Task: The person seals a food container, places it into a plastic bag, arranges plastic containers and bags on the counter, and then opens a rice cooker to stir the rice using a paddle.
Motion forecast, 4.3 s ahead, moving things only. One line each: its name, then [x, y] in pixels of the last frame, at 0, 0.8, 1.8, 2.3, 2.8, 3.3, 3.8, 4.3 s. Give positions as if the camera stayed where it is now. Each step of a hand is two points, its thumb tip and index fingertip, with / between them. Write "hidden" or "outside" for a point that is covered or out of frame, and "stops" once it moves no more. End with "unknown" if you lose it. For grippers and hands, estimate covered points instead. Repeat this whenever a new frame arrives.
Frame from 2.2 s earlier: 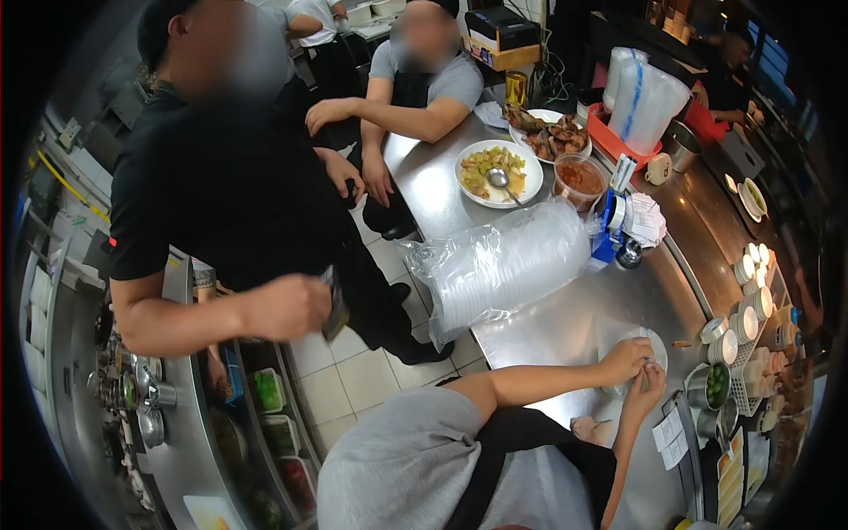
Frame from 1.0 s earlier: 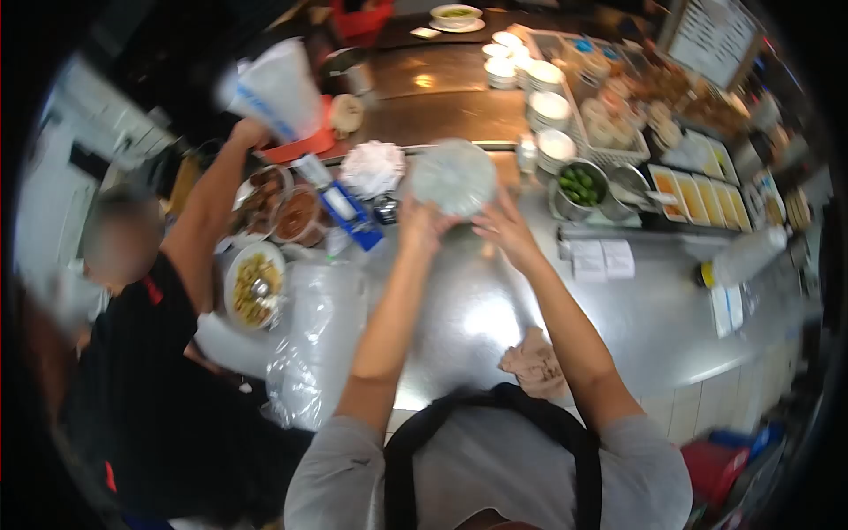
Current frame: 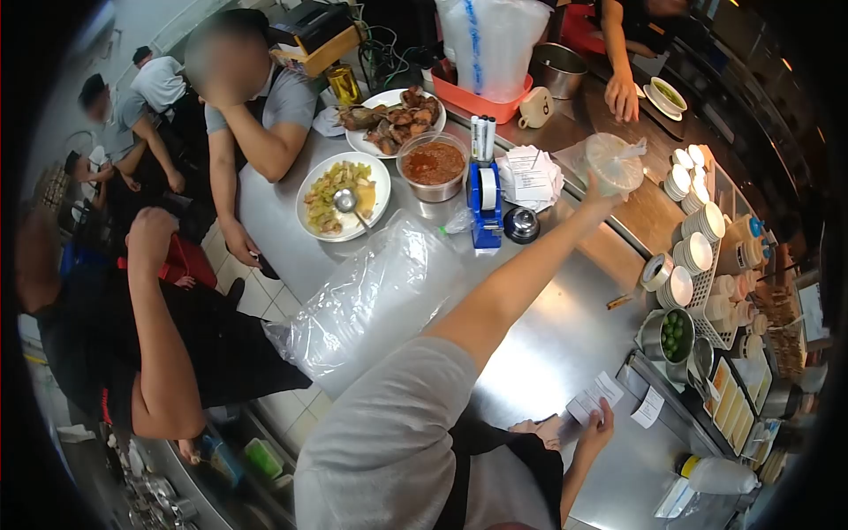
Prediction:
white paper order ticket: [595, 397] [544, 297] [540, 172] [527, 195] hidden hidden hidden hidden
peach wiping cloth: [537, 431] [537, 431] [537, 431] [581, 450] [593, 447] stops
clear plastic bag of round lids: [374, 299] [374, 299] [374, 299] [377, 288] [391, 287] [404, 288] [517, 388] [560, 369]
left hand: [615, 193]/[592, 171] [533, 321]/[542, 291] [558, 202]/[535, 159] [287, 360]/[267, 330] [316, 361]/[297, 334] [353, 385]/[314, 339] [484, 396]/[497, 374] [517, 465]/[530, 449]
right hand: [593, 411]/[604, 400] [550, 320]/[547, 311] [567, 372]/[574, 361] [595, 440]/[609, 430] [474, 328]/[484, 305] [448, 277]/[467, 265] [446, 502]/[456, 492] [547, 480]/[572, 467]

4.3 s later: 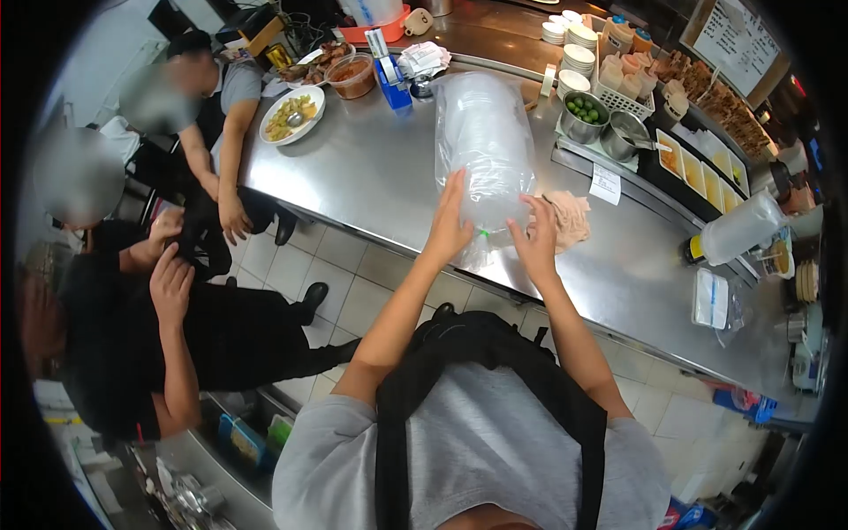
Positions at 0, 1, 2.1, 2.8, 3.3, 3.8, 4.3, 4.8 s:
clear plastic bag of round lids: [485, 152] [486, 164] [469, 155] [502, 162] [500, 154] [497, 157] [489, 140] [492, 138]
left hand: [471, 219]/[461, 174] [490, 273]/[483, 252] [490, 269]/[479, 252] [470, 275]/[483, 250] [482, 272]/[483, 255] [485, 256]/[479, 245] [484, 209]/[494, 203] [475, 205]/[485, 197]
right hand: [509, 224]/[523, 197] [503, 259]/[497, 257] [509, 231]/[499, 232] [514, 248]/[493, 248] [500, 258]/[498, 246] [513, 242]/[508, 229] [518, 218]/[507, 214] [513, 222]/[502, 224]

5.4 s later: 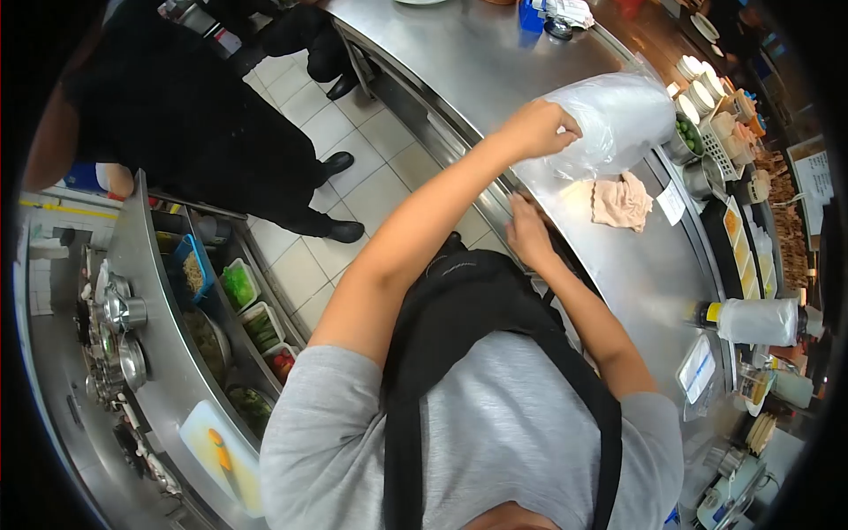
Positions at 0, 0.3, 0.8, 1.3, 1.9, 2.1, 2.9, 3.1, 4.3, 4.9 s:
left hand: [569, 139]/[575, 134] [455, 168]/[459, 158] [496, 187]/[487, 189] [476, 212]/[477, 215] [464, 232]/[465, 239] [464, 237]/[465, 241] [457, 230]/[447, 226] [476, 204]/[474, 185] [585, 107]/[585, 96] [575, 103]/[588, 87]
right hand: [506, 226]/[505, 204] [539, 225]/[546, 219] [525, 226]/[536, 219] [491, 244]/[497, 235] [481, 243]/[492, 222] [474, 241]/[498, 213] [482, 238]/[478, 208] [472, 242]/[468, 226] [608, 133]/[618, 108] [616, 132]/[621, 121]

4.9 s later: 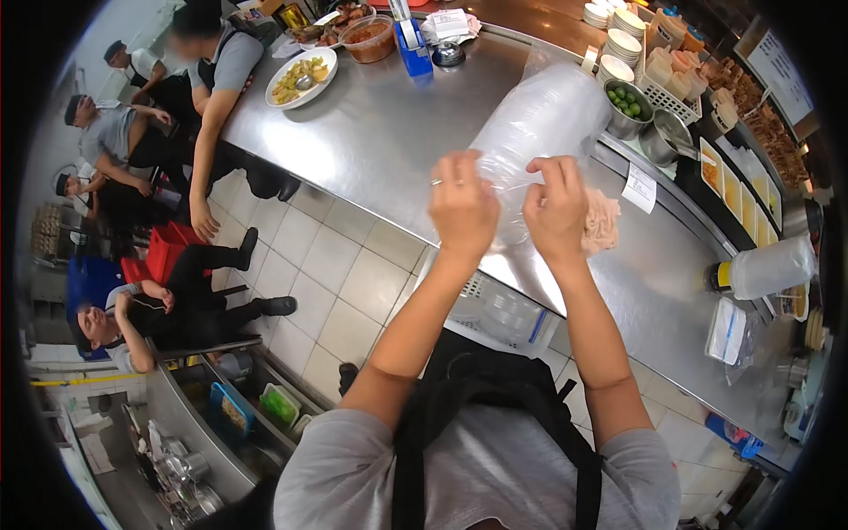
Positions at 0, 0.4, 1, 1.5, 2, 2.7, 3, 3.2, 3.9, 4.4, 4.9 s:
clear plastic bag of round lids: [541, 135] [540, 132] [536, 135] [539, 130] [530, 132] [533, 141] [520, 138] [520, 139] [525, 130] [537, 131] [535, 131]
stack of clear round lids: hidden hidden hidden hidden hidden hidden hidden [497, 208] [495, 181] [504, 174] [498, 168]
left hand: [477, 178]/[481, 154] [465, 190]/[463, 189] [439, 160]/[447, 165] [456, 177]/[458, 196] [468, 257]/[442, 276] [496, 204]/[519, 156] [491, 221]/[507, 170] [485, 232]/[488, 187] [484, 193]/[470, 169] [494, 183]/[483, 161] [486, 170]/[475, 150]
right hand: [537, 185]/[537, 171] [490, 177]/[482, 170] [467, 165]/[473, 160] [460, 138]/[472, 149] [485, 100]/[485, 116] [543, 175]/[559, 150] [542, 164]/[551, 143] [521, 169]/[512, 150] [559, 162]/[559, 163] [578, 171]/[579, 171] [573, 180]/[579, 181]

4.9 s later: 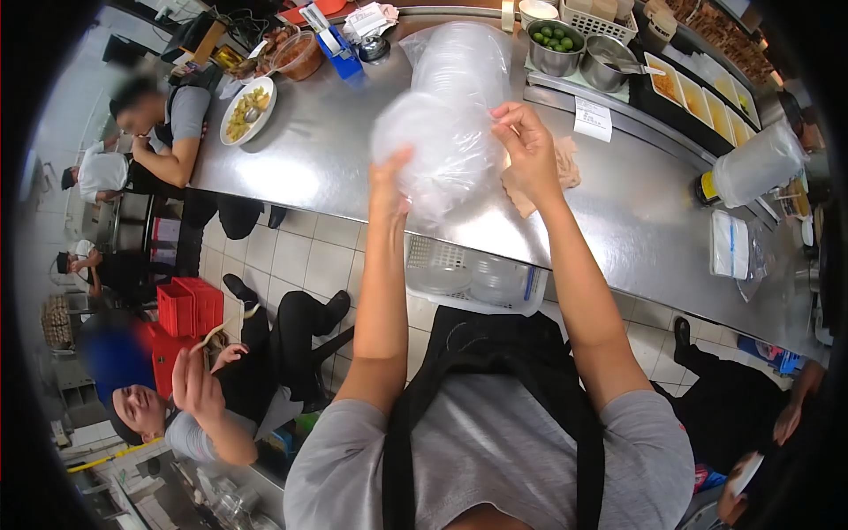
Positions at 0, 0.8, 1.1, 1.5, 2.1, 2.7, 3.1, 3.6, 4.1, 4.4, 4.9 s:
clear plastic bag of round lids: [457, 93] [460, 112] [454, 115] [455, 123] [459, 122] [464, 139] [464, 139] [464, 139] [464, 139] [464, 139] [463, 129]
stack of clear round lids: [424, 139] [383, 314] [140, 411] [165, 467] [403, 269] [454, 260] [453, 259] [457, 259] [448, 267] [440, 268] [440, 268]
left hand: [409, 144]/[401, 130] [376, 318]/[359, 321] [175, 411]/[176, 397] [175, 438]/[166, 422] [396, 288]/[375, 272] [442, 258]/[450, 247] [469, 271]/[457, 247] [480, 254]/[469, 242] [475, 233]/[464, 210] [458, 303]/[464, 297] [462, 245]/[480, 193]
right hand: [494, 127]/[501, 126] [528, 145]/[524, 140] [519, 132]/[518, 134] [519, 137]/[515, 142] [518, 156]/[515, 158] [451, 314]/[443, 306] [475, 273]/[471, 262] [473, 283]/[469, 271] [462, 310]/[468, 302] [510, 221]/[516, 209] [507, 174]/[509, 163]

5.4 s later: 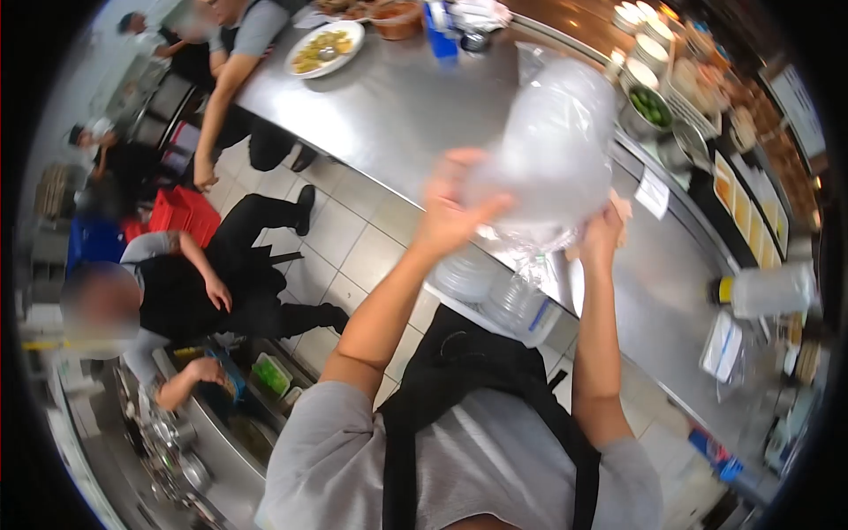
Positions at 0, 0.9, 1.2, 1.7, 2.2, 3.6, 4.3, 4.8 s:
stack of clear round lids: [510, 188] [475, 261] [479, 258] hidden hidden hidden hidden hidden
left hand: [509, 202]/[486, 154] [476, 252]/[500, 228] [468, 298]/[476, 287] [515, 208]/[507, 165] [542, 203]/[563, 160] [541, 212]/[528, 155] [540, 213]/[538, 177] [546, 201]/[526, 167]
right hand: [593, 196]/[588, 198] [608, 216]/[599, 209] [612, 219]/[611, 209] [610, 212]/[604, 215] [572, 131]/[565, 117] [588, 173]/[585, 172] [595, 180]/[596, 182] [594, 171]/[584, 184]

